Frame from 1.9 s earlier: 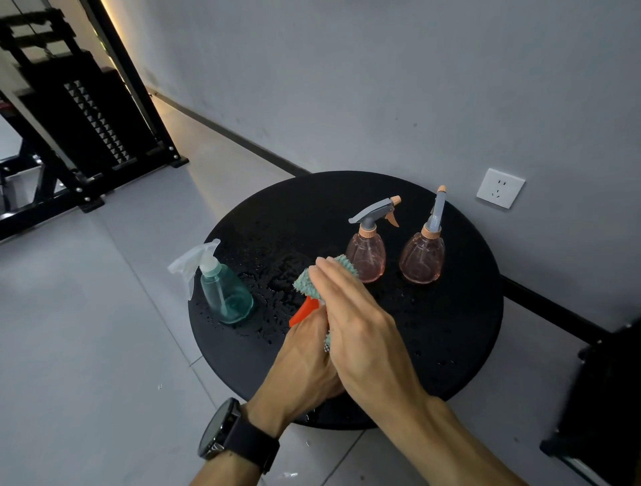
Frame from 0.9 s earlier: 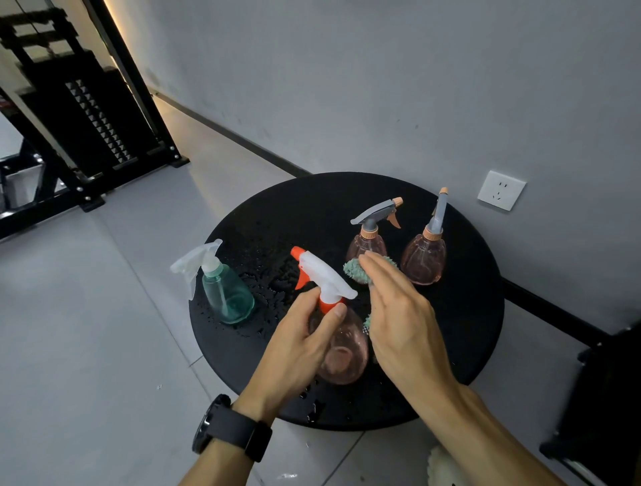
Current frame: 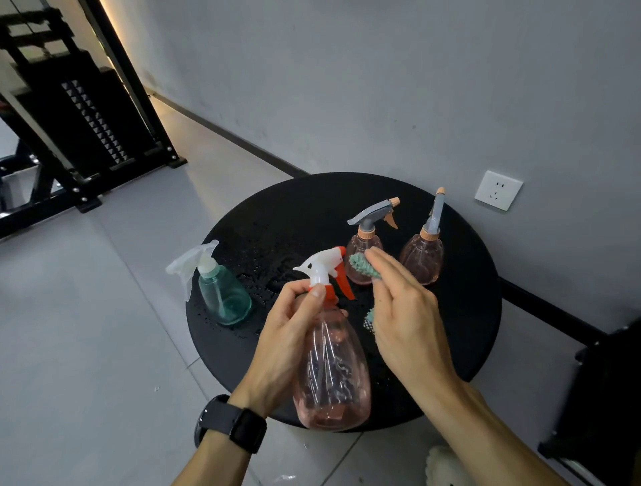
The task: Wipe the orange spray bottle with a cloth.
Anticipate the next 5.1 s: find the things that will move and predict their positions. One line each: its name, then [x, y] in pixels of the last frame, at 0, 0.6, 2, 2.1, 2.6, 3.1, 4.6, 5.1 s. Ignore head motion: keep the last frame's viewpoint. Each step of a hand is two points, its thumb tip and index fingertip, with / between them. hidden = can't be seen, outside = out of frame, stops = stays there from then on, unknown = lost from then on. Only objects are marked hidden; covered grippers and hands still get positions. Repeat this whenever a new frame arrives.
clear spray bottle with white and orange head: [329, 346] [335, 354] [326, 343] [321, 339] [323, 339] [303, 329] [267, 282] [269, 280]
green textured cloth: [365, 271] [324, 279] [335, 291] [338, 289] [344, 274] [361, 292] [370, 294] [372, 294]
left hand: [323, 291]/[328, 289] [328, 303]/[345, 308] [310, 281]/[328, 284] [317, 282]/[324, 284] [309, 288]/[324, 294] [290, 286]/[307, 288] [263, 262]/[247, 259] [267, 262]/[250, 258]
right hand: [378, 276]/[369, 245] [339, 295]/[317, 265] [351, 305]/[327, 279] [358, 300]/[336, 272] [355, 281]/[343, 247] [373, 290]/[349, 262] [382, 299]/[363, 271] [386, 301]/[366, 274]

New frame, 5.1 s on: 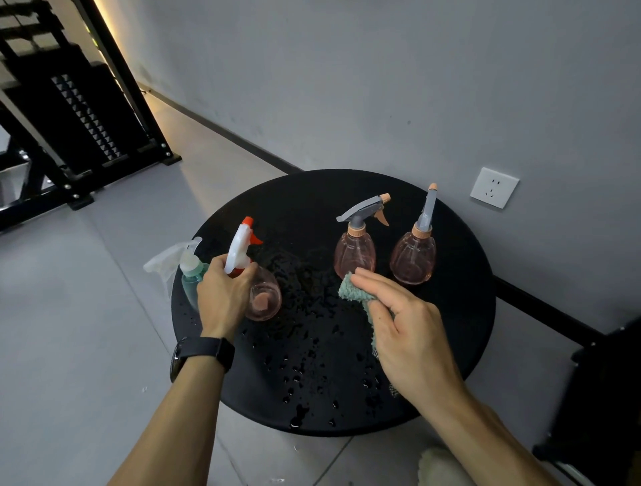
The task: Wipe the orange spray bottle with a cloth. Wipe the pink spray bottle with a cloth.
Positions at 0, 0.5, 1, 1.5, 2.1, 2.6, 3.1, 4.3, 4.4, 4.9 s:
pink spray bottle with gray and peach head: [356, 243] [356, 243] [356, 243] [362, 243] [360, 243] [334, 281] [296, 312] [283, 294] [279, 291] [303, 308]
green textured cloth: [358, 294] [364, 291] [385, 281] [403, 281] [413, 279] [438, 271] [291, 307] [279, 289] [282, 290] [288, 278]
left hand: [252, 260]/[235, 256] [255, 258]/[224, 244] [327, 251]/[305, 233] [369, 228]/[351, 221] [368, 220]/[363, 224] [331, 227]/[338, 229] [291, 248]/[311, 264] [271, 267]/[311, 259] [262, 262]/[309, 262] [292, 275]/[333, 275]
right hand: [372, 301]/[351, 272] [380, 298]/[357, 271] [406, 289]/[382, 258] [421, 288]/[402, 256] [433, 284]/[408, 253] [451, 264]/[434, 233] [291, 324]/[277, 267] [268, 304]/[264, 247] [270, 312]/[265, 258] [290, 288]/[284, 241]

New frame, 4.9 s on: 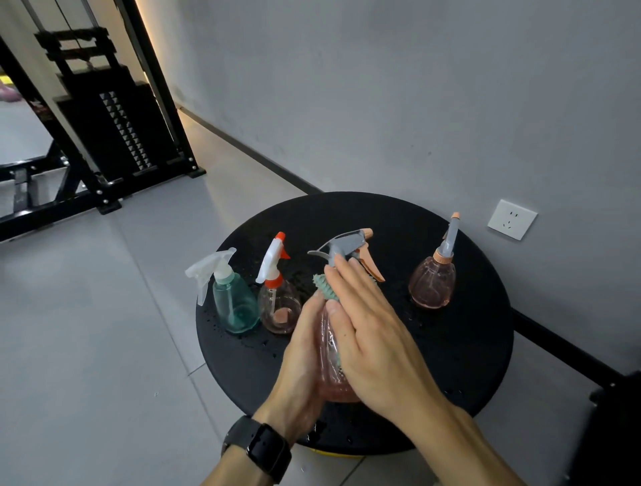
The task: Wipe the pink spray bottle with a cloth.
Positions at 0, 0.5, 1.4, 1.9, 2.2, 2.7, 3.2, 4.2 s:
pink spray bottle with gray and peach head: [337, 321] [319, 312] [342, 313] [327, 297] [359, 312] [325, 287] [354, 303] [358, 311]
green textured cloth: [329, 291] [320, 292] [343, 284] [342, 289] [359, 279] [347, 289] [364, 281] [368, 280]
left hand: [330, 289]/[366, 292] [308, 277]/[343, 276] [345, 291]/[359, 290] [334, 289]/[333, 285] [365, 309]/[368, 305] [320, 285]/[350, 285] [348, 301]/[372, 316] [354, 311]/[378, 326]
right hand: [330, 300]/[325, 257] [322, 301]/[314, 257] [350, 292]/[342, 251] [348, 296]/[343, 256] [368, 283]/[362, 247] [354, 296]/[353, 253] [369, 284]/[364, 246] [374, 284]/[370, 247]

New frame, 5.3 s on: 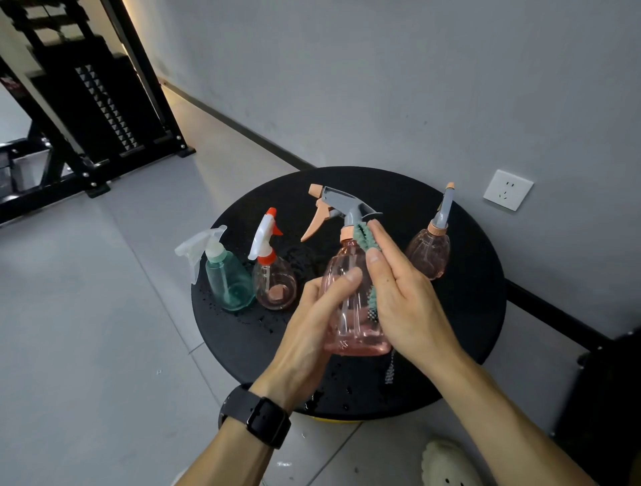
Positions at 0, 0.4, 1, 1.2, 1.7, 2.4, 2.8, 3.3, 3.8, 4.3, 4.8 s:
pink spray bottle with gray and peach head: [353, 281] [323, 261] [357, 274] [341, 272] [331, 266] [332, 269] [334, 279] [330, 275] [334, 270] [337, 270] [338, 273]
green textured cloth: [368, 248] [351, 258] [372, 245] [360, 253] [354, 254] [347, 259] [339, 257] [336, 259] [344, 255] [351, 253] [350, 258]
left hand: [364, 271]/[361, 276] [321, 249]/[320, 254] [364, 271]/[373, 270] [340, 262]/[350, 264] [329, 254]/[340, 260] [321, 255]/[351, 262] [326, 258]/[356, 275] [322, 251]/[358, 259] [320, 254]/[363, 267] [330, 256]/[361, 270] [345, 258]/[360, 266]
right hand: [371, 249]/[368, 214] [353, 264]/[353, 228] [379, 245]/[376, 213] [364, 255]/[362, 221] [358, 259]/[360, 222] [354, 265]/[356, 221] [341, 272]/[339, 227] [340, 273]/[337, 227] [352, 263]/[345, 222] [360, 258]/[350, 221] [359, 264]/[352, 222]

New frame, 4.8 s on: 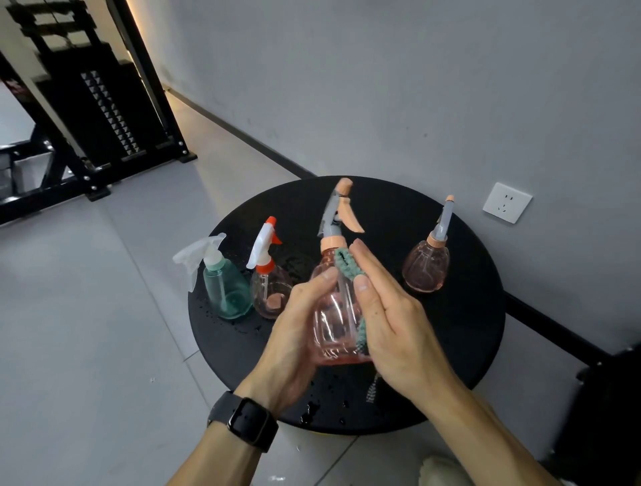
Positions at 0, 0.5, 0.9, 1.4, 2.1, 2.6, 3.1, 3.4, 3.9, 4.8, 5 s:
pink spray bottle with gray and peach head: [337, 286] [332, 288] [333, 290] [329, 304] [332, 298] [335, 290] [331, 302] [352, 320] [313, 306] [342, 331] [339, 329]
green textured cloth: [350, 271] [359, 269] [381, 274] [356, 270] [365, 263] [323, 296] [347, 289] [364, 301] [355, 313] [387, 266] [391, 265]
left hand: [345, 270]/[359, 278] [333, 270]/[360, 273] [314, 249]/[349, 262] [325, 270]/[364, 273] [316, 268]/[360, 272] [314, 268]/[347, 286] [341, 287]/[349, 295] [357, 276]/[361, 295] [321, 261]/[321, 271] [362, 292]/[355, 299] [358, 289]/[352, 296]
right hand: [358, 277]/[352, 234] [370, 271]/[351, 248] [393, 262]/[374, 234] [355, 300]/[352, 254] [372, 292]/[374, 246] [326, 327]/[314, 278] [357, 290]/[347, 259] [365, 279]/[348, 256] [359, 305]/[344, 280] [384, 287]/[371, 254] [385, 285]/[377, 255]

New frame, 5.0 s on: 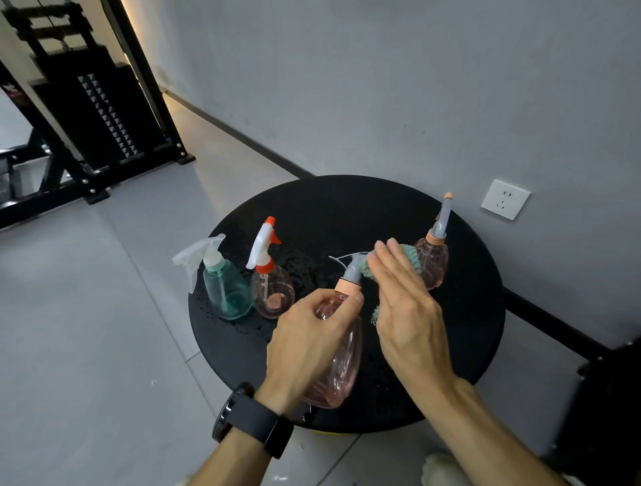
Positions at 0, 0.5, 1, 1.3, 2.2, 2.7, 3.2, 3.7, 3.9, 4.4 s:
pink spray bottle with gray and peach head: [340, 328] [336, 326] [335, 324] [346, 333] [339, 330] [324, 326] [347, 338] [345, 343] [343, 334] [346, 342]
green textured cloth: [391, 263] [372, 270] [369, 277] [369, 272] [351, 277] [334, 294] [359, 266] [355, 274] [362, 278] [358, 261]
left hand: [358, 287]/[352, 294] [347, 284]/[348, 295] [345, 279]/[349, 295] [350, 284]/[355, 307] [345, 281]/[349, 292] [336, 281]/[330, 288] [348, 288]/[373, 299] [345, 291]/[376, 301] [334, 278]/[364, 296] [372, 302]/[349, 284]
right hand: [385, 283]/[376, 253] [371, 295]/[356, 260] [375, 294]/[365, 262] [374, 287]/[365, 254] [364, 285]/[359, 256] [352, 300]/[338, 263] [370, 272]/[364, 238] [360, 292]/[344, 257] [367, 293]/[354, 260] [372, 279]/[362, 240]

